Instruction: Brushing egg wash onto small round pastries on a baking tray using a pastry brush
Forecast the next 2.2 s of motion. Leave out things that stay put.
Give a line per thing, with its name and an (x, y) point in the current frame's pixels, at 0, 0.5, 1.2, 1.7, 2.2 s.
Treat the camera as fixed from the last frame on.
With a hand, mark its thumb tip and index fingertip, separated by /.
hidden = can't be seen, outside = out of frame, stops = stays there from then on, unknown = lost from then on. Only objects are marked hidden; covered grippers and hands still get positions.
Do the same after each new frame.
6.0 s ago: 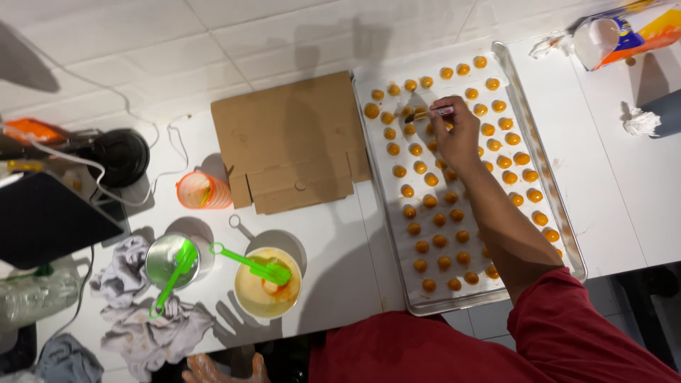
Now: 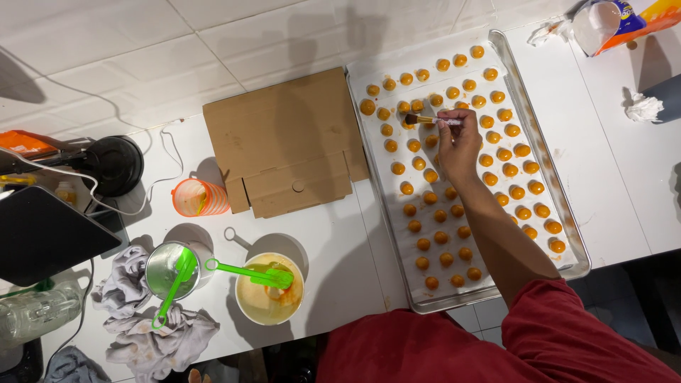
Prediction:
pastry brush with pink and white handle: (433, 120) (426, 127) (446, 120) (300, 284) (277, 304)
right hand: (442, 120)/(449, 115) (434, 129)/(432, 124) (457, 123)/(461, 118) (303, 280)/(310, 274) (279, 303)/(281, 301)

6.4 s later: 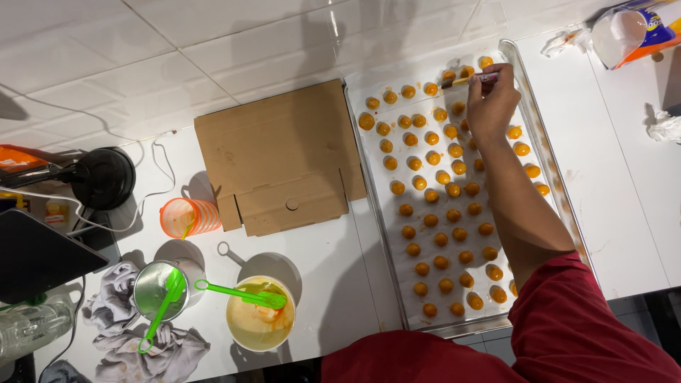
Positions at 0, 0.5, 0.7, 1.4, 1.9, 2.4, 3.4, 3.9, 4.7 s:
pastry brush with pink and white handle: (469, 80) (467, 93) (469, 90) (261, 325) (278, 315) (301, 310) (571, 250) (544, 278) outside
small round glazed pastry: (372, 103) (372, 103) (372, 103) (372, 103) (372, 103) (372, 103) (375, 104) (394, 175) outside
right hand: (477, 78)/(487, 72) (474, 90)/(483, 89) (477, 89)/(486, 85) (266, 322)/(267, 317) (278, 315)/(287, 309) (314, 303)/(314, 304) (604, 257)/(597, 265) (575, 286)/(573, 289) outside

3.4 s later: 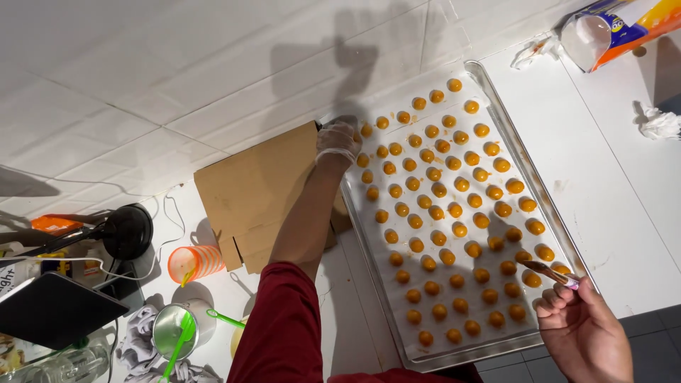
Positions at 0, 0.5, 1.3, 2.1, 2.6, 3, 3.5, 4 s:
pastry brush with pink and white handle: (549, 272) (507, 307) outside outside outside outside outside (510, 333)
small round glazed pastry: (356, 137) (353, 215) outside outside outside outside outside (325, 214)
left hand: (358, 136)/(342, 129) (361, 227)/(361, 203) outside outside outside outside outside (337, 224)/(343, 208)
right hand: (584, 278)/(576, 287) (540, 314)/(536, 318) outside outside outside outside outside (532, 344)/(537, 331)

